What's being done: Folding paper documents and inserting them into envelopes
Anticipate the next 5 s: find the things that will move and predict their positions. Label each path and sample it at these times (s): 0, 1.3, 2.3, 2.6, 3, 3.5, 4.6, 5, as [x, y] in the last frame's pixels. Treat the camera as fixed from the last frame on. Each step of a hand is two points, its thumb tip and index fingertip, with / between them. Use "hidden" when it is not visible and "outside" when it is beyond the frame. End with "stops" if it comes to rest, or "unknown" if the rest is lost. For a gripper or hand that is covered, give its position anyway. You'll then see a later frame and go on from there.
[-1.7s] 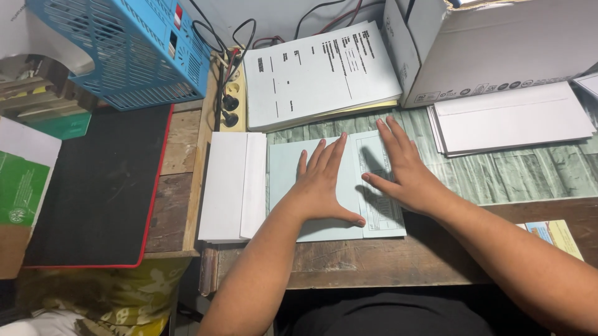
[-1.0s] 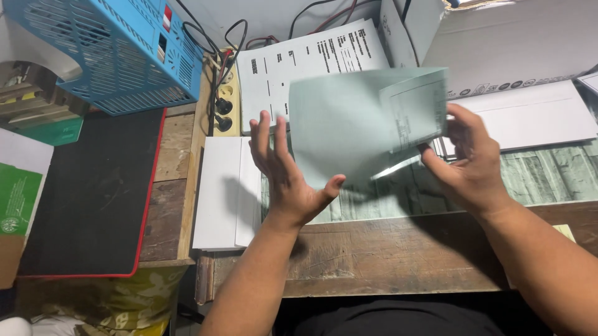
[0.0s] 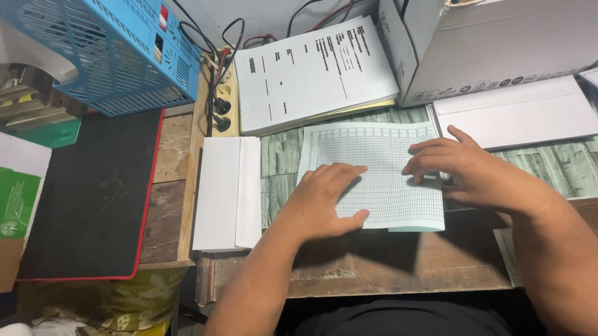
light blue printed paper form: [372, 177] [360, 189] [352, 188] stops
left hand: [365, 215]/[365, 170] [368, 223]/[366, 192] [367, 214]/[363, 160] stops
right hand: [430, 199]/[410, 186] [382, 193]/[379, 179] [374, 201]/[366, 175] [380, 202]/[376, 164] [383, 208]/[381, 164] [384, 211]/[384, 163] [397, 231]/[379, 152] [371, 195]/[377, 140]

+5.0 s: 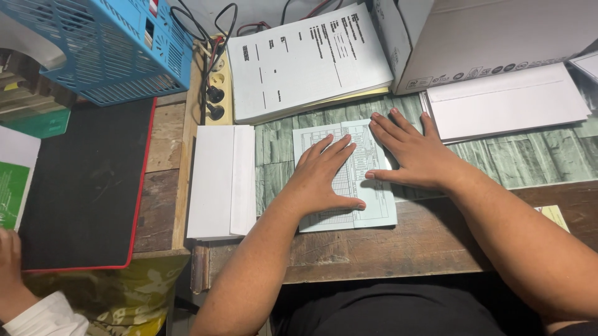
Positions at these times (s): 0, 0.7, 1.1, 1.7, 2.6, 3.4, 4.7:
light blue printed paper form: [348, 175] [344, 174] [346, 174] [353, 158] [373, 165] [379, 171] [372, 171]
left hand: [364, 208]/[354, 146] [363, 222]/[353, 142] [366, 228]/[356, 147] [369, 215]/[355, 128] [357, 185]/[358, 150] [357, 180]/[354, 149] [365, 186]/[364, 170]
right hand: [365, 181]/[370, 127] [431, 295]/[417, 263] [369, 175]/[375, 129] [381, 166]/[393, 114] [414, 164]/[400, 159] [391, 167]/[397, 166] [408, 162]/[401, 147]

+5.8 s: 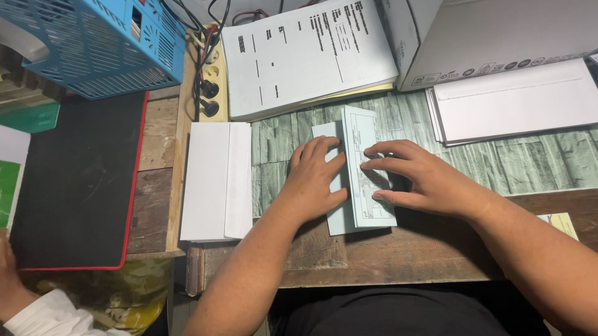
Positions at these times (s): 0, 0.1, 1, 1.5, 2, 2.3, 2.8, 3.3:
left hand: [345, 192]/[347, 161] [341, 183]/[344, 151] [343, 176]/[331, 128] [349, 194]/[339, 140] [351, 198]/[336, 140] stops
right hand: [373, 198]/[363, 168] [370, 199]/[360, 169] [362, 198]/[352, 172] [368, 198]/[357, 158] [371, 205]/[365, 150] stops

